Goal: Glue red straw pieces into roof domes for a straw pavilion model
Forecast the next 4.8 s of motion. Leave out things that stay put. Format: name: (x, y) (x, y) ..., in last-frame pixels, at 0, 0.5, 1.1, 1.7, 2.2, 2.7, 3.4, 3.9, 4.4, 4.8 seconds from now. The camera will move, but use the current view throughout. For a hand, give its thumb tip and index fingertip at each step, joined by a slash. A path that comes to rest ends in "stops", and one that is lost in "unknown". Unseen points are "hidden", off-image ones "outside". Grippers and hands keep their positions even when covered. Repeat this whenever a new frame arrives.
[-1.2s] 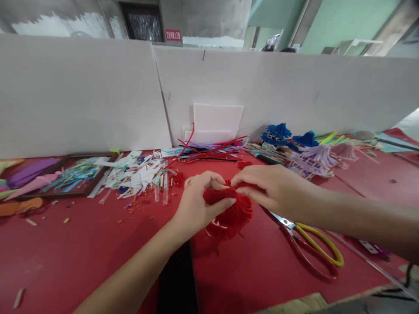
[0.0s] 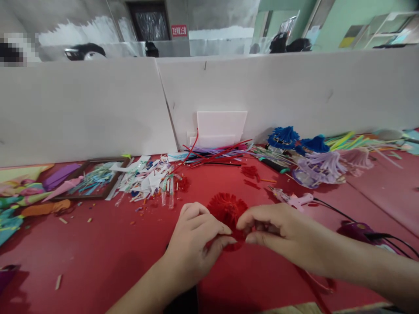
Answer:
red fringed pavilion dome: (228, 218) (229, 219) (231, 219) (231, 219) (232, 220) (235, 218) (236, 218) (237, 219) stops
left hand: (233, 235)/(231, 240) (224, 226)/(221, 232) (214, 207)/(220, 214) (215, 201)/(221, 207) (222, 202)/(228, 207) (227, 214)/(230, 202) (232, 218)/(233, 206) (235, 218)/(233, 207) (237, 216)/(234, 208) (238, 218)/(234, 212)
right hand: (251, 233)/(237, 238) (243, 223)/(241, 225) (239, 210)/(228, 199) (237, 210)/(226, 208) (238, 211)/(231, 211) (238, 210)/(231, 208) (245, 196)/(243, 202) (236, 197)/(238, 198) (231, 191)/(233, 196) (229, 197)/(234, 202)

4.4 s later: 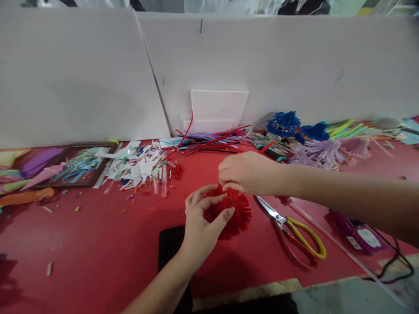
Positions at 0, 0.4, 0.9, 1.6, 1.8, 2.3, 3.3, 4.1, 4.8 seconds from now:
red fringed pavilion dome: (231, 211) (232, 211) (223, 208) (231, 211) (231, 211) (231, 211) (236, 211) stops
red pipe cleaner strip: hidden hidden (283, 178) (300, 213) (301, 208) (298, 203) (292, 195) (258, 195) hidden
left hand: (229, 207)/(227, 199) (231, 209)/(226, 203) (225, 212)/(230, 207) (224, 210)/(226, 199) (223, 209)/(227, 198) (220, 210)/(228, 199) (231, 212)/(233, 200) stops
right hand: (225, 182)/(227, 187) (223, 189)/(227, 193) (239, 221)/(228, 222) (251, 218)/(234, 216) (251, 216)/(236, 215) (240, 218)/(229, 212) (250, 210)/(242, 216) (250, 198)/(238, 191) (250, 214)/(245, 218)

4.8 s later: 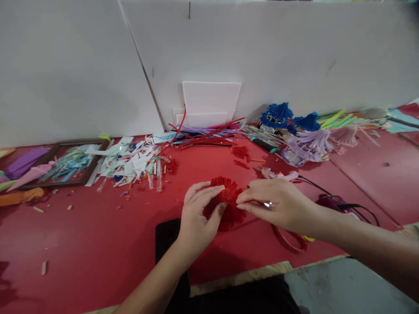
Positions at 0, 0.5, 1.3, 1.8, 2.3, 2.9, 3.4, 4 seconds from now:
red fringed pavilion dome: (228, 203) (229, 206) (228, 208) (228, 210) stops
left hand: (222, 202)/(224, 189) (221, 203)/(224, 190) (217, 202)/(226, 192) (218, 202)/(227, 196) (216, 200)/(228, 198) (211, 202)/(228, 192) (229, 209)/(220, 196) (224, 209)/(219, 194)
right hand: (242, 203)/(238, 207) (234, 200)/(237, 202) (232, 196)/(229, 201) (233, 196)/(228, 204) (229, 199)/(224, 198) (229, 201)/(226, 203) stops

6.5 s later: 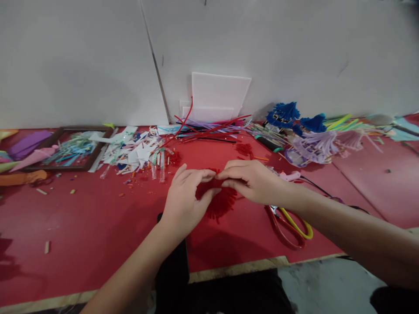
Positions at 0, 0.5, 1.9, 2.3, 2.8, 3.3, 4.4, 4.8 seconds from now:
left hand: (214, 187)/(215, 177) (215, 188)/(217, 181) (213, 189)/(211, 180) (213, 190)/(210, 184) (213, 188)/(202, 183) (211, 183)/(211, 169) (217, 191)/(218, 185) (214, 192)/(217, 184)
right hand: (225, 180)/(214, 183) (225, 183)/(221, 184) (235, 187)/(222, 193) (225, 186)/(225, 190) (224, 184)/(209, 182) (217, 182)/(212, 182) (228, 186)/(219, 187) (230, 187)/(224, 187)

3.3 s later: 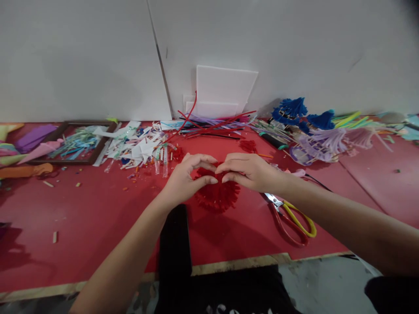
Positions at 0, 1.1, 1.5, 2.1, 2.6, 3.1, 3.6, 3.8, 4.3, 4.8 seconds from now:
red fringed pavilion dome: (218, 187) (223, 190) (225, 190) (226, 190) (223, 193) (222, 198) (223, 199) (226, 197) (230, 195) (232, 197)
left hand: (215, 178)/(215, 164) (221, 186)/(223, 180) (218, 188)/(221, 180) (217, 188)/(221, 180) (219, 187)/(220, 178) (215, 194)/(217, 177) (218, 190)/(220, 182) (220, 190)/(223, 182) (227, 192)/(226, 179) (225, 193)/(229, 183)
right hand: (221, 177)/(216, 177) (233, 182)/(224, 182) (235, 183)/(229, 183) (243, 186)/(243, 191) (233, 187)/(230, 191) (230, 197)/(220, 195) (229, 193)/(231, 191) (231, 191)/(235, 181) (232, 190)/(234, 185) (238, 192)/(238, 192)

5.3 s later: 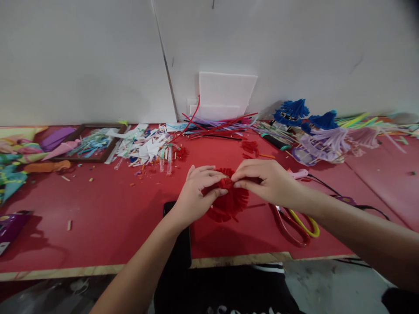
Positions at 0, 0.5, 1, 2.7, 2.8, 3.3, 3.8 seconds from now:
red fringed pavilion dome: (229, 193) (228, 194) (229, 193) (224, 186) (225, 188) (231, 191) (232, 191)
red pipe cleaner strip: hidden hidden hidden (286, 180) (290, 188) (293, 180) (286, 179)
left hand: (221, 189)/(228, 183) (221, 190)/(229, 183) (234, 196)/(227, 183) (222, 188)/(229, 190) (222, 188)/(231, 183) (228, 191)/(231, 178) (224, 189)/(230, 180)
right hand: (234, 182)/(229, 184) (234, 181)/(229, 188) (234, 182)/(232, 187) (226, 202)/(222, 206) (233, 205)/(226, 206) (249, 195)/(233, 194) (247, 197)/(249, 207)

